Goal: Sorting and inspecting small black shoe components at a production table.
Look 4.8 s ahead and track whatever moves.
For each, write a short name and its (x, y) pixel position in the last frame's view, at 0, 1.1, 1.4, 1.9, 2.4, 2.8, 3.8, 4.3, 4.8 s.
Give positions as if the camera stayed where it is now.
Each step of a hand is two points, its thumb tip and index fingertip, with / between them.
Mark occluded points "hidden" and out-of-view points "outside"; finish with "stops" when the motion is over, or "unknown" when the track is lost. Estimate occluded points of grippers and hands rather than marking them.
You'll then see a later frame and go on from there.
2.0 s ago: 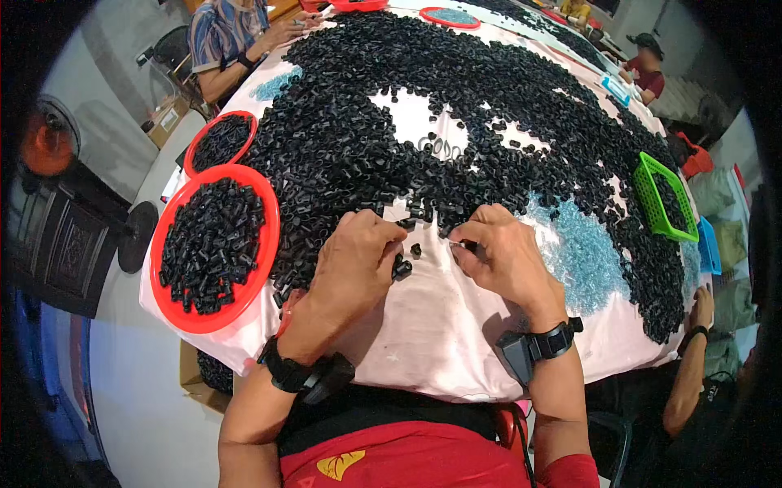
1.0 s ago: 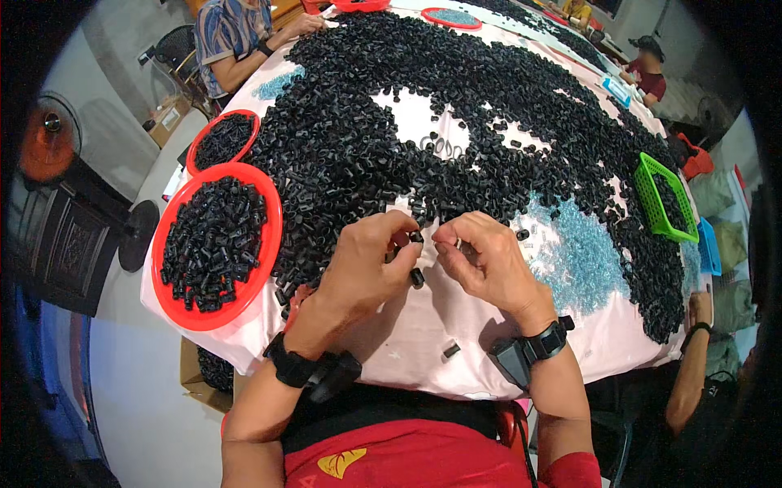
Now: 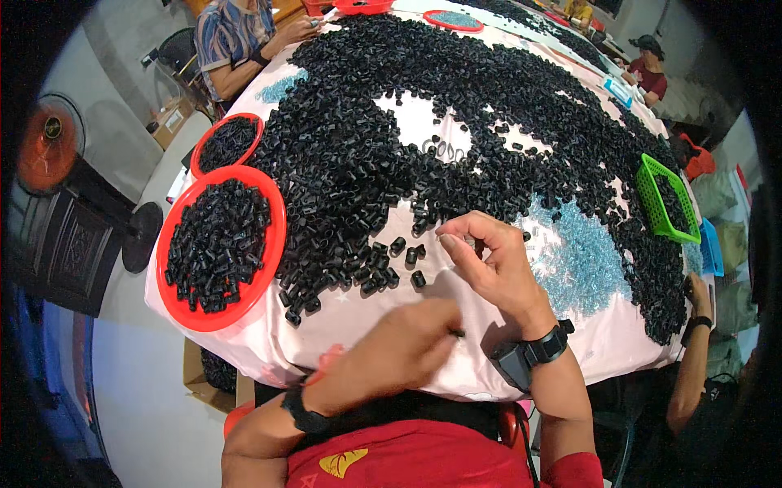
small black plastic cap: (457, 332) (407, 263) (406, 259) (411, 265) (412, 265) (412, 263) (412, 274) stops
left hand: (453, 340)/(456, 327) (402, 273)/(408, 259) (396, 266)/(402, 252) (409, 275)/(412, 257) (411, 273)/(414, 259) (410, 274)/(412, 259) (407, 279)/(411, 268) (404, 284)/(404, 274) (401, 274)/(404, 267)
right hand: (448, 241)/(446, 236) (438, 274)/(422, 259) (436, 261)/(428, 244) (429, 266)/(413, 244) (430, 263)/(418, 247) (428, 265)/(417, 249) (425, 277)/(419, 267) (424, 281)/(417, 272) (416, 288)/(407, 260)

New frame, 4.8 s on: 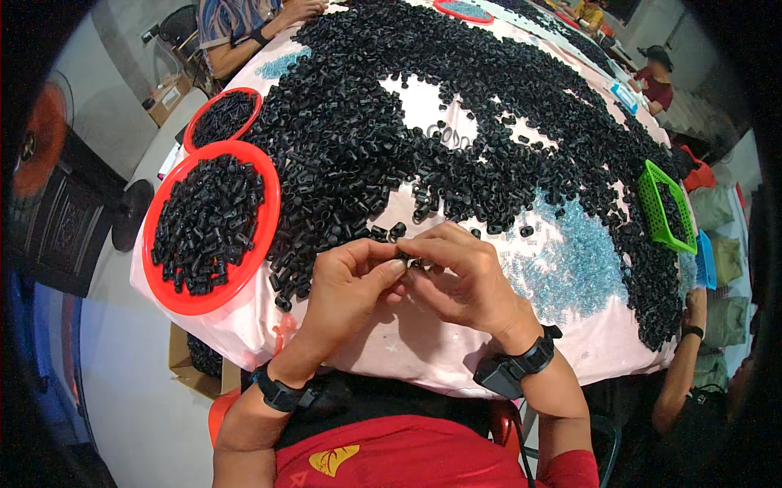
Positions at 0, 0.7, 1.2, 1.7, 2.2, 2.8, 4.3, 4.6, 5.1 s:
left hand: (400, 261)/(404, 253) (404, 261)/(408, 259) (408, 260)/(416, 258) (410, 260)/(431, 284) (409, 258)/(429, 263) (408, 261)/(436, 278) (404, 256)/(424, 252) (402, 252)/(424, 248) (407, 261)/(412, 242)
right hand: (416, 277)/(409, 246) (409, 282)/(403, 239) (409, 280)/(402, 240) (413, 280)/(408, 242) (413, 282)/(404, 237) (418, 280)/(412, 244) (433, 253)/(421, 237) stops

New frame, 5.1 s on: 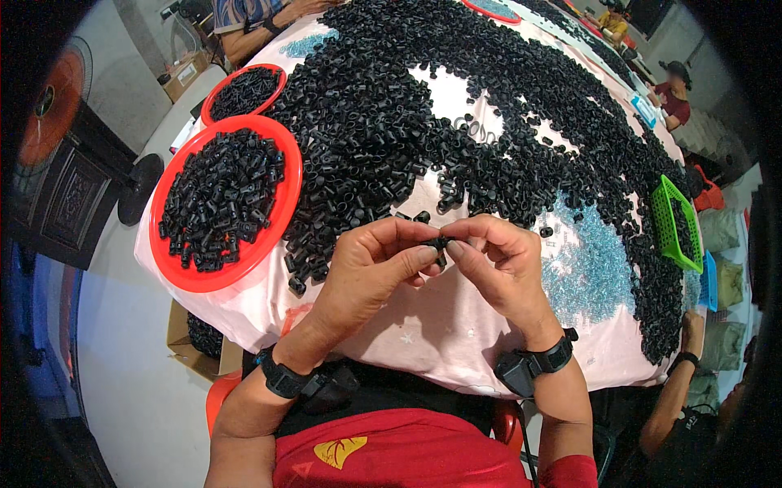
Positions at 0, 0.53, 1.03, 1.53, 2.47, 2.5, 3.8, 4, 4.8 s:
small black plastic cap: (439, 244) (438, 250) (436, 259) (432, 249) (436, 248) (436, 250) (471, 239) (475, 238) hidden
left hand: (429, 252)/(434, 233) (428, 256)/(435, 239) (428, 266)/(434, 254) (423, 247)/(426, 241) (427, 241)/(445, 262) (428, 243)/(447, 265) (422, 233)/(449, 250) (423, 233)/(450, 253) (291, 155)/(325, 157)
right hand: (454, 249)/(445, 237) (450, 255)/(449, 247) (449, 261)/(443, 253) (440, 266)/(435, 233) (434, 265)/(437, 229) (434, 266)/(437, 231) (454, 256)/(466, 214) (459, 253)/(473, 208) (452, 251)/(458, 241)

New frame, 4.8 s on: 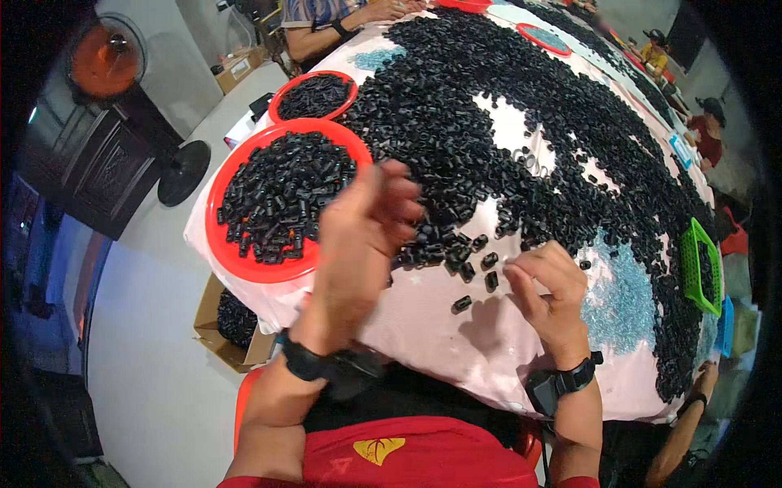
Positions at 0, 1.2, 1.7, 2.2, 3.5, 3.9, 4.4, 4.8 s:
left hand: (367, 167)/(396, 173) (497, 268)/(513, 239) (524, 279)/(539, 263) (524, 299)/(537, 288) (525, 247)/(523, 239) (496, 248)/(497, 230) (495, 236)/(499, 222) (496, 245)/(500, 228)
right hand: (501, 274)/(508, 265) (547, 247)/(543, 236) (581, 233)/(577, 223) (592, 227)/(594, 213) (535, 253)/(528, 244) (540, 250)/(534, 246) (556, 241)/(551, 231) (557, 240)/(553, 230)

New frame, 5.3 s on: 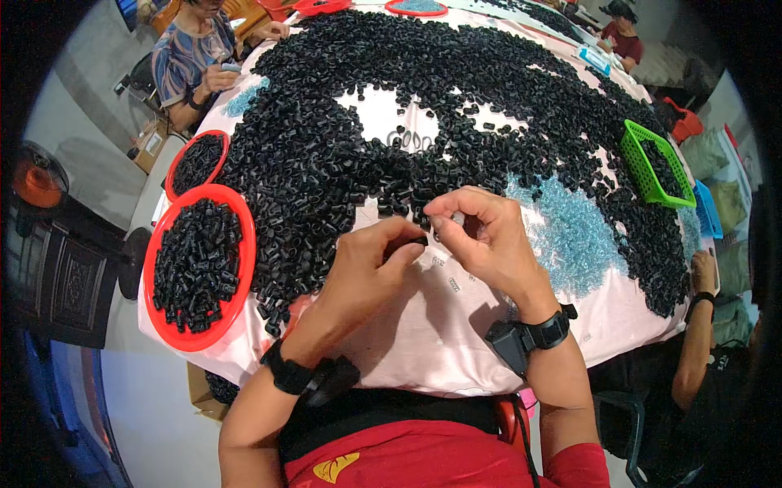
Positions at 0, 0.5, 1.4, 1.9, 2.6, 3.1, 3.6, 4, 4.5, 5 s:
small black plastic cap: (419, 242) (397, 267) (363, 259) (358, 250) (352, 260) (363, 280) (379, 272) (388, 270) stops
small black plastic insert: hidden hidden hidden hidden (428, 211) (446, 227) (446, 226) (393, 262) stops
left hand: (415, 250)/(418, 239) (397, 273)/(400, 261) (358, 265)/(368, 255) (359, 261)/(367, 248) (349, 266)/(355, 261) (355, 282)/(364, 274) (375, 277)/(382, 272) (385, 274)/(390, 266) stops
right hand: (442, 222)/(436, 213) (417, 266)/(405, 254) (429, 232)/(414, 220) (428, 216)/(414, 200) (446, 217)/(432, 207) (442, 230)/(439, 220) (437, 232)/(431, 221) (405, 266)/(395, 252) (405, 270)/(391, 256) (404, 269)/(389, 257)

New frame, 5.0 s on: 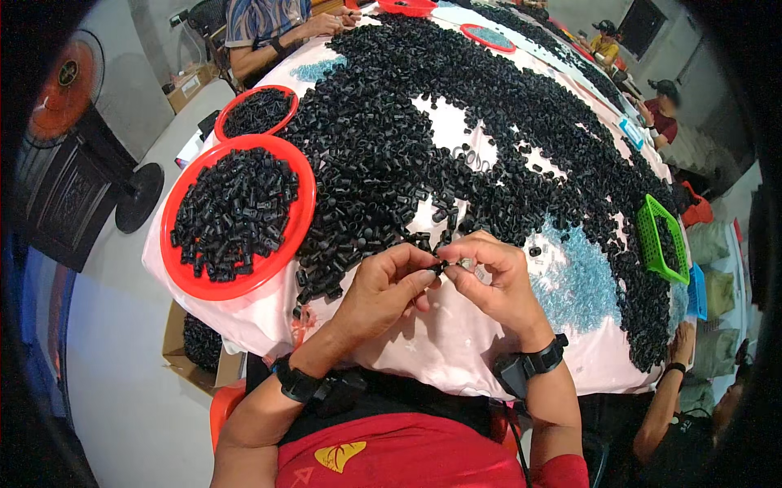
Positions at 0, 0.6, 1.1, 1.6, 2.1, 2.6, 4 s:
left hand: (432, 274)/(437, 267) (430, 279)/(432, 274) (429, 284)/(429, 284) (429, 280)/(431, 278) (426, 280)/(430, 278) (425, 272)/(427, 270) (430, 268)/(448, 286)
right hand: (453, 271)/(444, 256) (450, 276)/(445, 264) (450, 284)/(444, 276) (449, 281)/(442, 274) (447, 285)/(440, 277) (442, 274)/(436, 263) (436, 285)/(436, 257)

